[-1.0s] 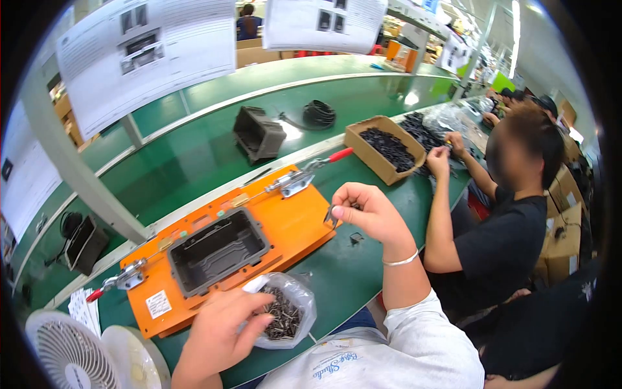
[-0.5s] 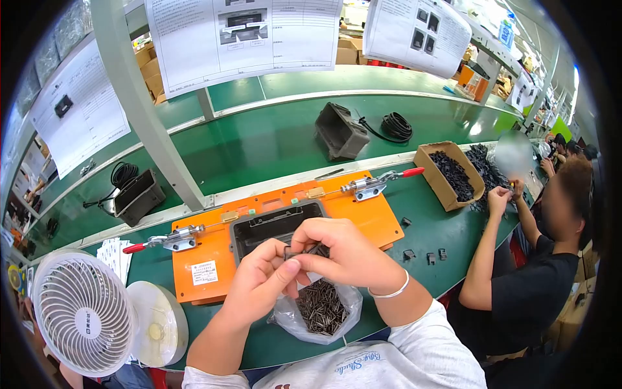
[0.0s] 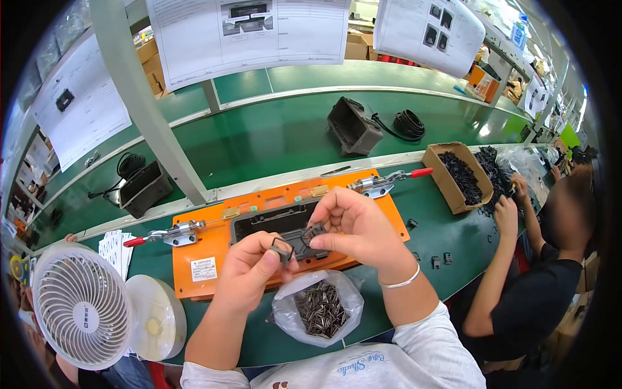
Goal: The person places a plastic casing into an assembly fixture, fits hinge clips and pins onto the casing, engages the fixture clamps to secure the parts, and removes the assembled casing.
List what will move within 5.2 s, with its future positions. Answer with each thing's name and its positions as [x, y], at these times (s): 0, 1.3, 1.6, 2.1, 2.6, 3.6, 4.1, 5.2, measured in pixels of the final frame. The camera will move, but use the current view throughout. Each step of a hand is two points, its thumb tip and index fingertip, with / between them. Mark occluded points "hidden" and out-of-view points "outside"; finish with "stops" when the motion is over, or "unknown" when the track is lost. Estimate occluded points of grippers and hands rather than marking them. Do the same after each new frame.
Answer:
small black hinge clip: [282, 250] [260, 241] [245, 225] [262, 226] [269, 230] [237, 189] [245, 204] [243, 206]
small black hinge clip: [313, 233] [290, 247] [294, 227] [338, 199] [323, 194] [301, 187] stops
left hand: [274, 253]/[284, 256] [248, 243]/[265, 245] [244, 232]/[252, 228] [264, 226]/[261, 223] [268, 234]/[263, 228] [234, 192]/[234, 188] [241, 210]/[243, 195] [242, 244]/[244, 237]
right hand: [313, 245]/[308, 219] [290, 242]/[277, 234] [297, 229]/[297, 216] [342, 197]/[345, 187] [303, 181]/[305, 175] [297, 225]/[303, 190] [295, 231]/[304, 189] [332, 202]/[330, 199]

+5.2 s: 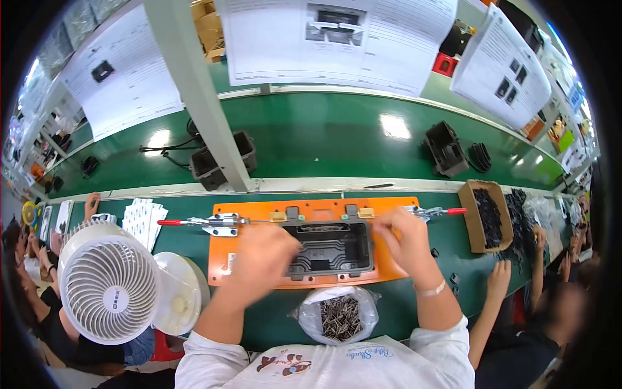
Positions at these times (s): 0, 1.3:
left hand: [290, 256]/[295, 251] [237, 226]/[223, 207]
right hand: [378, 232]/[377, 229] [302, 233]/[297, 212]

